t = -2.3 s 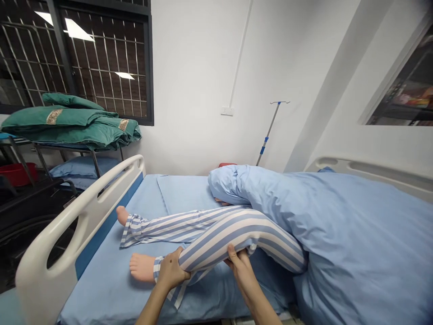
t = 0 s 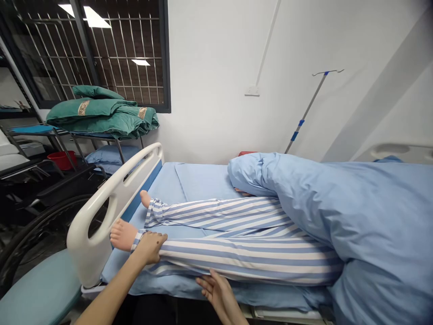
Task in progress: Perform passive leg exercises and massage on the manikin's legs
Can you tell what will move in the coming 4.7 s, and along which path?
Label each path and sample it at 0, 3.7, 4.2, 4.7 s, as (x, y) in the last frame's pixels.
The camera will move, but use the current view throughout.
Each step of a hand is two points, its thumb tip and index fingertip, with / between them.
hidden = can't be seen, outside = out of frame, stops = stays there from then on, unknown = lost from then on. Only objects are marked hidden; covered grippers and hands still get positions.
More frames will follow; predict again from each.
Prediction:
manikin leg in striped pajamas: (223, 257) (213, 259) hidden hidden
right hand: (211, 269)/(210, 275) (119, 265)/(129, 242) (134, 225)/(138, 206) (140, 207)/(148, 196)

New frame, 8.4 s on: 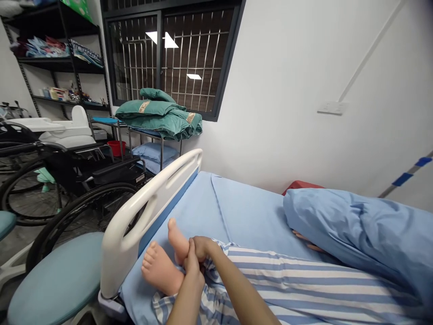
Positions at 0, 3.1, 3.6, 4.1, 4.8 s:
manikin leg in striped pajamas: (284, 279) (284, 276) (294, 285) (296, 287) (291, 283)
left hand: (162, 246)/(173, 251) (154, 252)/(157, 250) stops
right hand: (196, 262)/(194, 257) (198, 258)/(195, 249) (194, 251)/(193, 245) (196, 247)/(192, 242) (191, 253)/(192, 245)

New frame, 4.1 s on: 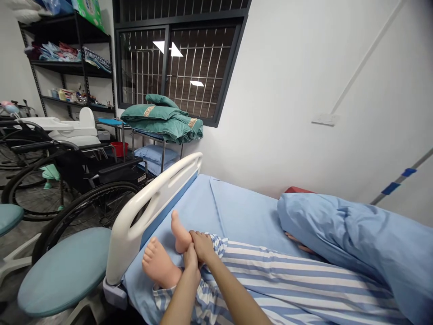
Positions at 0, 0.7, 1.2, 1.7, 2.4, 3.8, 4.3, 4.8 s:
right hand: (194, 242)/(191, 238) (190, 247)/(190, 240) (193, 252)/(190, 243) (196, 256)/(192, 249) (194, 253)/(191, 245) stops

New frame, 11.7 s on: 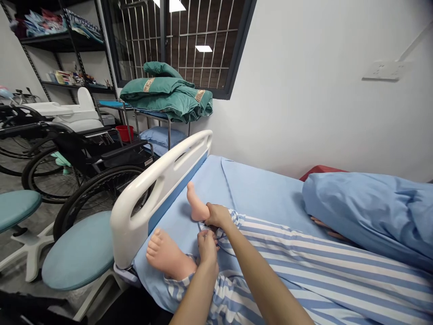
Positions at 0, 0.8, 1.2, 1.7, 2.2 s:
manikin leg in striped pajamas: (240, 302) (240, 302) (240, 302) (265, 314) outside
manikin leg in striped pajamas: (304, 259) (308, 260) (319, 262) stops
left hand: (212, 231)/(209, 230) (223, 236)/(222, 236) (216, 278)/(217, 283) unknown
right hand: (208, 222)/(208, 211) (209, 219)/(209, 209) (197, 238)/(192, 223) unknown

